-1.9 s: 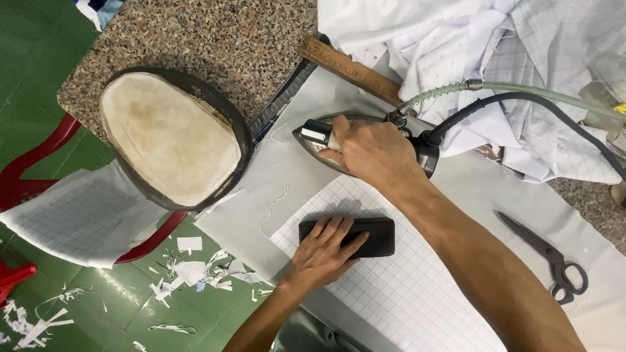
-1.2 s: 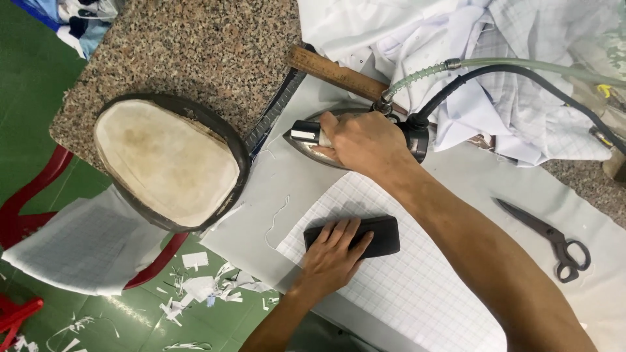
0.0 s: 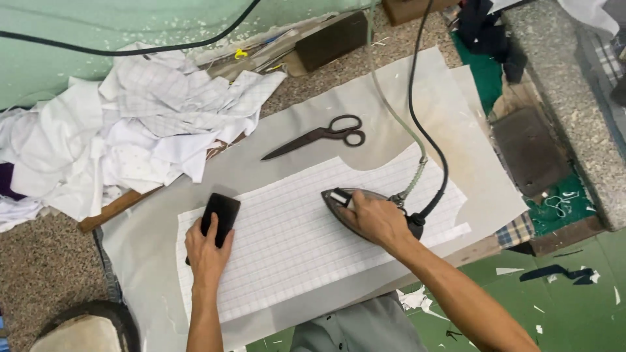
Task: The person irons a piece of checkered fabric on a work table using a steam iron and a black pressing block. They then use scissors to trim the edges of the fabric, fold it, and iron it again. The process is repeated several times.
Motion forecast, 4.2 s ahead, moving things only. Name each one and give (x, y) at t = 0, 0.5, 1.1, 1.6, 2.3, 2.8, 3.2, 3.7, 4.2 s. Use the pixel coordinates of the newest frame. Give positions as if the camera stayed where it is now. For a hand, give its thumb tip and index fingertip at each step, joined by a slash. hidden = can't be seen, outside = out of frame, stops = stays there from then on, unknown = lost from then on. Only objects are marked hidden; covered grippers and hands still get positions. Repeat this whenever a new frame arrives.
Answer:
steam iron: (372, 214) (481, 159) (471, 168) (317, 274) (425, 238) (488, 226) (545, 206) (516, 161) (333, 237)
black pressing block: (214, 227) (372, 205) (303, 266) (235, 306) (333, 271) (388, 251) (453, 236) (475, 233) hidden
left hand: (232, 231)/(217, 213) (385, 221)/(384, 196) (312, 282)/(312, 246) (248, 317)/(241, 283) (340, 282)/(336, 249) (396, 259)/(393, 231) (466, 251)/(458, 212) (464, 234)/(434, 208) (212, 298)/(193, 293)
right hand: (339, 213)/(359, 207) (463, 139)/(482, 141) (446, 173)/(448, 149) (305, 305)/(302, 282) (411, 266)/(410, 246) (478, 250)/(473, 227) (535, 222)/(532, 203) (519, 157)/(525, 137) (333, 240)/(324, 211)

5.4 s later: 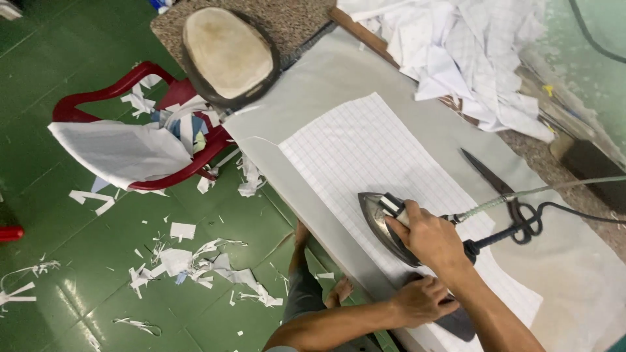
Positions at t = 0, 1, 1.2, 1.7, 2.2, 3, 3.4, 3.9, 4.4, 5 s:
steam iron: (411, 230) (287, 115) (321, 83) (433, 170) outside outside outside stops
black pressing block: (442, 308) (340, 182) (333, 158) (328, 118) (383, 176) (451, 263) (415, 207) (371, 180) (326, 116) (317, 101)
large dark scissors: (506, 193) (506, 193) (506, 193) (506, 193) (506, 193) (506, 193) (506, 193) (503, 202) (397, 242) (261, 210)
left hand: (433, 305)/(449, 302) (355, 186)/(362, 172) (345, 170)/(349, 153) (338, 134)/(341, 112) (383, 193)/(400, 175) (449, 283)/(468, 270) (420, 226)/(430, 202) (376, 198)/(381, 173) (320, 132)/(333, 113) (266, 166)/(272, 146)
right hand: (385, 223)/(409, 215) (254, 120)/(275, 109) (294, 101)/(304, 84) (405, 158)/(430, 152) (518, 341)/outside outside (543, 338)/(566, 330) (501, 234)/(506, 212) (378, 271)/(378, 264) (259, 227)/(250, 237)

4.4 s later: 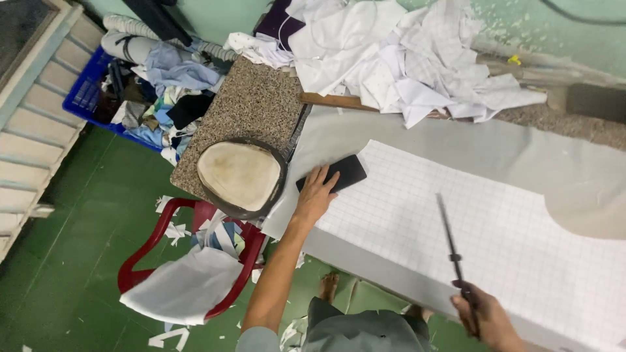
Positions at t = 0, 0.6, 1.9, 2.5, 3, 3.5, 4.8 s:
black pressing block: (332, 177) (313, 163) stops
large dark scissors: (456, 262) (323, 294) outside outside outside outside (597, 196)
left hand: (334, 193)/(336, 173) (304, 245)/(300, 226) (426, 286)/(434, 259) (477, 312)/(487, 282) (477, 311)/(488, 282) (467, 304)/(475, 275) (332, 261)/(335, 244)
right hand: (454, 295)/(450, 286) (328, 309)/(323, 320) outside outside outside outside (597, 235)/(608, 208)

